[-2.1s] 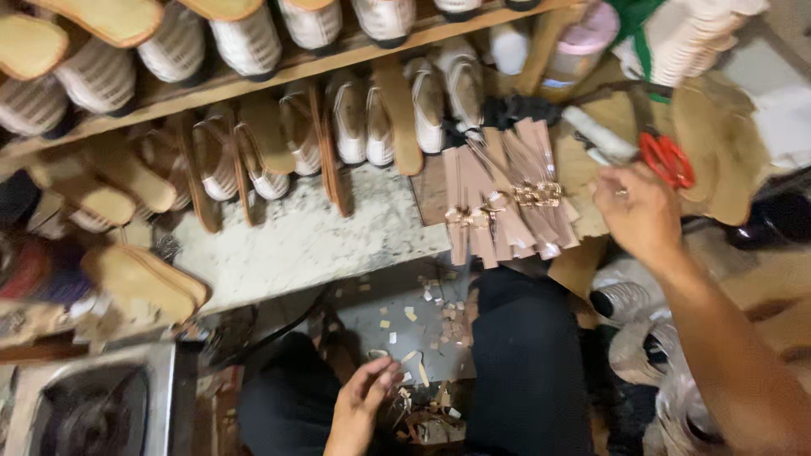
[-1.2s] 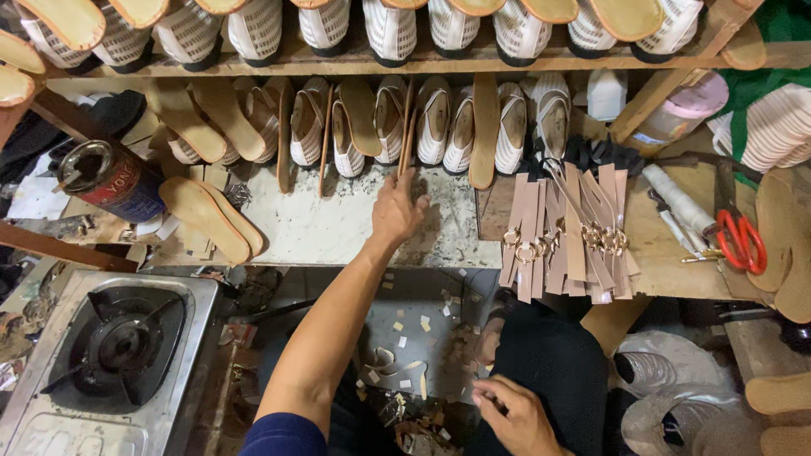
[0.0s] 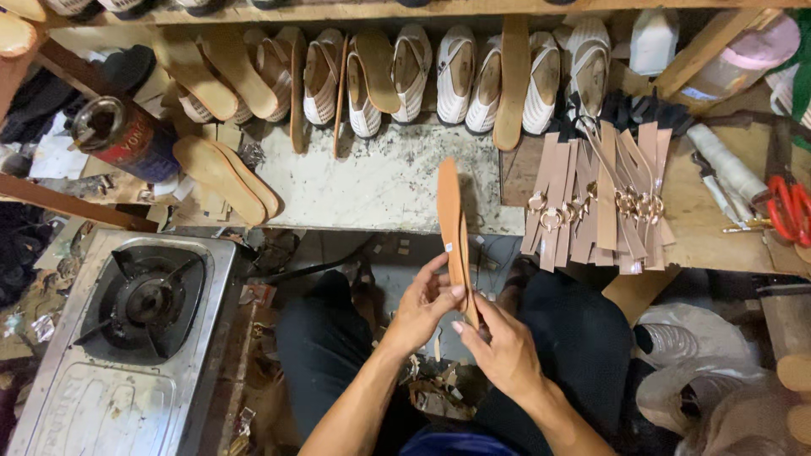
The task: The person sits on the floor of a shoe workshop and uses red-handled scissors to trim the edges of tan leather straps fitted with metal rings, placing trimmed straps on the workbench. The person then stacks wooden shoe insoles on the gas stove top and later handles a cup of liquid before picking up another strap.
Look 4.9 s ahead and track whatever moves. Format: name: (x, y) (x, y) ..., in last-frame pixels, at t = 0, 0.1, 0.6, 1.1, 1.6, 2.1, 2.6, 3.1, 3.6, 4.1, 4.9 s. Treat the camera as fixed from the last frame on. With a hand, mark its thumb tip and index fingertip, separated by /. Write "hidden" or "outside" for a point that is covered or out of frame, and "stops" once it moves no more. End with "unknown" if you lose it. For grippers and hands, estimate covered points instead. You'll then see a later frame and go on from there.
tan insole: (450, 234) (450, 234) (419, 257) (375, 294) (389, 302) (389, 363) (350, 325) (313, 280) hidden hidden hidden
tan insole: (464, 253) (461, 254) (478, 255) (580, 215) hidden hidden hidden hidden hidden hidden hidden
tan insole: (512, 84) (512, 84) (512, 84) (512, 84) (512, 84) (507, 79) (509, 74) (347, 284) (285, 270) (185, 141) (193, 144)
stack of tan insoles: (227, 180) (227, 180) (227, 180) (227, 180) (227, 180) (227, 180) (227, 180) (227, 180) (227, 180) (227, 180) (200, 151)
left hand: (459, 290)/(448, 255) (459, 293)/(446, 257) (423, 309)/(436, 268) (377, 282)/(390, 269) (399, 294)/(421, 284) (406, 370)/(424, 366) (372, 332)/(378, 325) (354, 299)/(373, 285) (300, 262)/(277, 250) (206, 133)/(150, 143) (250, 173)/(184, 142)
right hand: (458, 324)/(469, 288) (454, 327)/(466, 291) (523, 293)/(517, 279) (604, 276)/(612, 265) (444, 345)/(445, 321) (494, 137)/(512, 114) (501, 111)/(505, 102) (387, 336)/(387, 303) (419, 332)/(417, 296) (425, 361)/(430, 333) (434, 346)/(439, 320)

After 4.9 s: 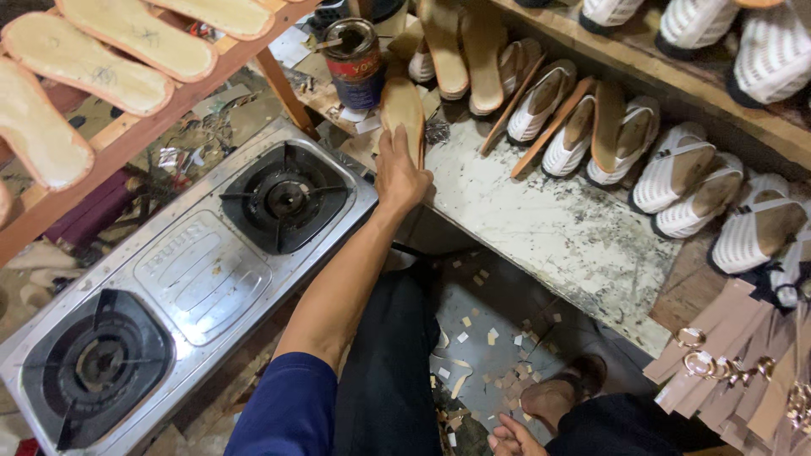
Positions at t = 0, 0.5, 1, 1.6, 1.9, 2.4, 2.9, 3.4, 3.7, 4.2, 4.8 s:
tan insole: (403, 120) (390, 122) (250, 214) (224, 250) (218, 248) (211, 256) stops
stack of tan insoles: (405, 130) (401, 129) (261, 216) (232, 254) (222, 253) stops
tan insole: (607, 125) (607, 125) (607, 125) (607, 125) (607, 125) (607, 125) (619, 150) (586, 221) (528, 247) (477, 287) (380, 288)
tan insole: (551, 128) (551, 128) (551, 128) (551, 128) (551, 128) (551, 128) (551, 122) (540, 138) (495, 235) (453, 277) hidden
tan insole: (512, 105) (512, 105) (512, 105) (512, 105) (512, 105) (512, 105) (523, 103) (507, 124) (485, 239) (445, 277) hidden
stack of tan insoles: hidden hidden hidden hidden hidden hidden hidden hidden hidden (468, 287) (381, 294)
left hand: (431, 171)/(400, 116) (417, 177)/(379, 127) (297, 265)/(250, 236) (275, 278)/(220, 254) (298, 278)/(260, 251) (488, 216)/(482, 185) (515, 163)/(507, 162) (501, 175)/(496, 174) (482, 297)/(480, 279) (455, 330)/(457, 288) (370, 297)/(403, 288)
right hand: (482, 419)/(496, 395) (483, 406)/(501, 381) (476, 403)/(489, 375) (479, 431)/(490, 404) (507, 397)/(514, 371) (624, 176)/(626, 162) (620, 213)/(627, 196) (580, 293)/(595, 270) (515, 317)/(529, 290) (473, 339)/(489, 309) (473, 95)/(495, 90)

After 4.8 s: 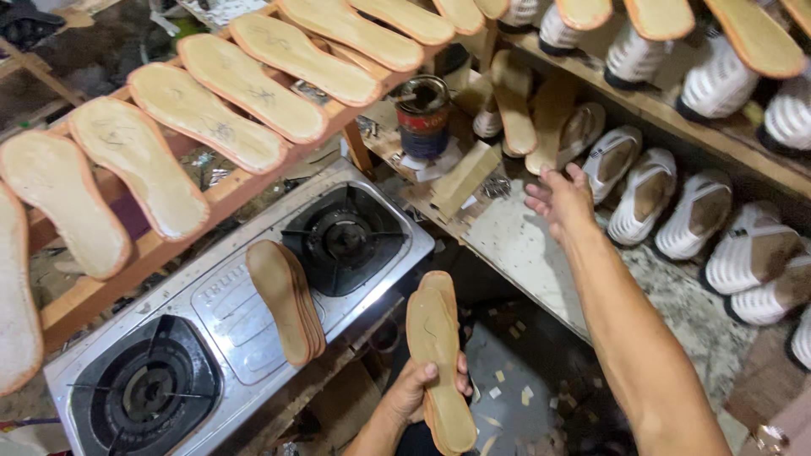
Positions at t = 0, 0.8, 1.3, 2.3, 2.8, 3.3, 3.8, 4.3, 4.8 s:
tan insole: (549, 124) (504, 333) (511, 393) hidden hidden hidden hidden hidden hidden
tan insole: (513, 104) (449, 333) (488, 401) hidden hidden hidden hidden hidden hidden
stack of tan insoles: (440, 362) (423, 362) (466, 392) (442, 421) (368, 389) (247, 373) (221, 331) (210, 342) (240, 357)
left hand: (431, 367)/(461, 356) (404, 347)/(446, 333) (462, 395)/(494, 371) (432, 365)/(416, 326) (348, 354)/(322, 309) (222, 357)/(204, 334) (194, 305)/(156, 292) (272, 345)/(231, 322) (160, 406)/(160, 361)
right hand: (543, 166)/(562, 161) (510, 407)/(516, 392) outside/(549, 441) outside/(475, 439) (402, 444)/(416, 387) outside/(430, 412) outside/(470, 419) stops

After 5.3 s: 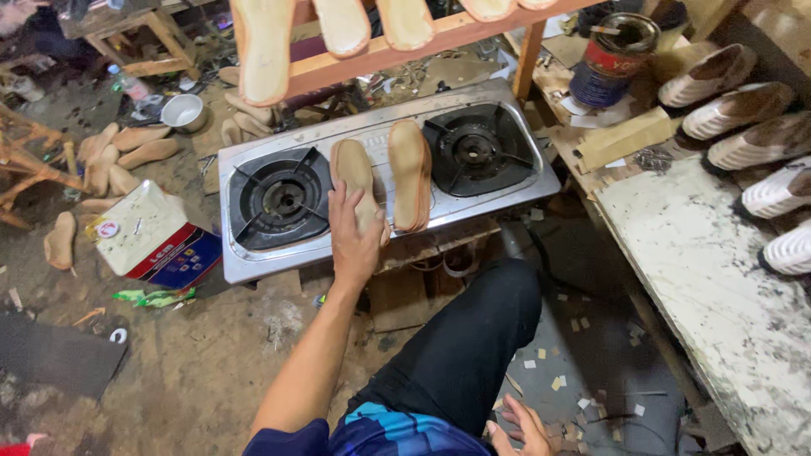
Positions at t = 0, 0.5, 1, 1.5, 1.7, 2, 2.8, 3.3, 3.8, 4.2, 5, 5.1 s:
stack of tan insoles: (359, 190) (369, 219) hidden hidden hidden hidden hidden hidden hidden hidden hidden hidden
bundle of tan ringed straps: outside outside outside outside outside outside outside outside (738, 377) (688, 308) (697, 319) (697, 319)
left hand: (375, 215)/(360, 192) (500, 336)/(500, 331) (492, 367)/(485, 363) (501, 375)/(488, 370) (510, 372)/(493, 368) outside outside outside (736, 363)/(733, 324) (699, 304)/(692, 252) (626, 424)/(647, 409) (617, 424)/(637, 408)
right hand: (488, 417)/(509, 387) outside/(502, 435) outside outside outside outside outside outside (764, 384)/(767, 373) (699, 306)/(767, 327) outside outside

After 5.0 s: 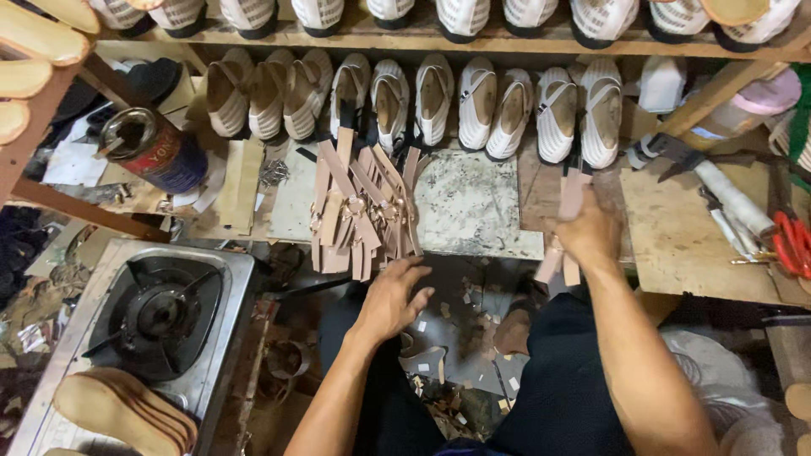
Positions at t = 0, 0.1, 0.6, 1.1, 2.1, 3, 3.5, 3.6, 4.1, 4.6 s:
small bunch of tan ringed straps: (570, 228) (574, 229) (533, 221) (451, 211) stops
left hand: (428, 293)/(425, 270) (425, 300)/(422, 277) (383, 343)/(383, 330) (379, 339)/(379, 328) (381, 340)/(382, 331) (381, 343)/(381, 335) (380, 343)/(380, 333) (379, 343)/(378, 334) (376, 347)/(376, 340) (384, 340)/(384, 332)
right hand: (545, 220)/(587, 178) (550, 225)/(597, 181) (511, 218)/(534, 179) (489, 142)/(533, 117) (545, 121)/(589, 94) (579, 144)/(614, 113) (595, 132)/(640, 113) (600, 119)/(644, 103) (678, 157)/(720, 133) (518, 218)/(515, 194)

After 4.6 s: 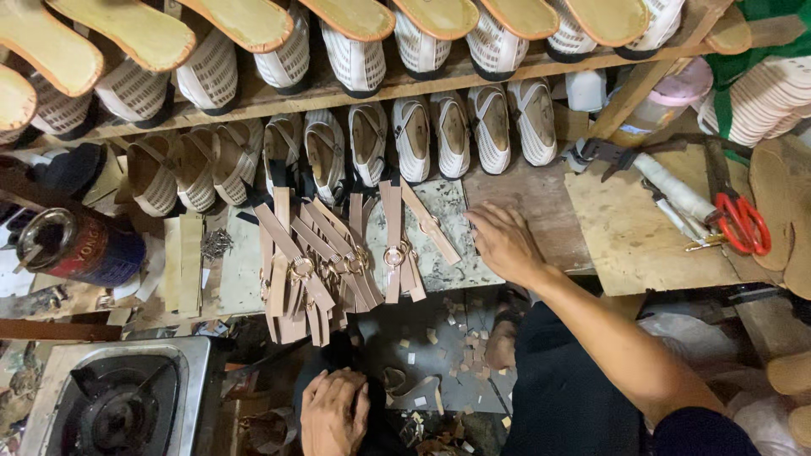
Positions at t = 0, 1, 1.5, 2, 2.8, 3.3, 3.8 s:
small bunch of tan ringed straps: (405, 244) (405, 244) (399, 240) (381, 256) stops
translucent plastic cup: (663, 101) (699, 88) (678, 228) (534, 297) (496, 424) (478, 366) (472, 374)
pink round lid: (682, 81) (708, 73) (711, 219) (556, 290) (519, 409) (507, 441) (497, 364)
left hand: (362, 388)/(361, 380) (369, 384)/(368, 375) (476, 284)/(472, 251) (464, 324)/(442, 261) outside/(476, 352) (494, 412)/(447, 325) (500, 416)/(452, 334)
right hand: (474, 233)/(467, 210) (667, 79)/(718, 40) (672, 245)/(722, 206) (537, 323)/(560, 264) (533, 324)/(506, 317) (561, 455)/(545, 405) (488, 424)/(500, 348)

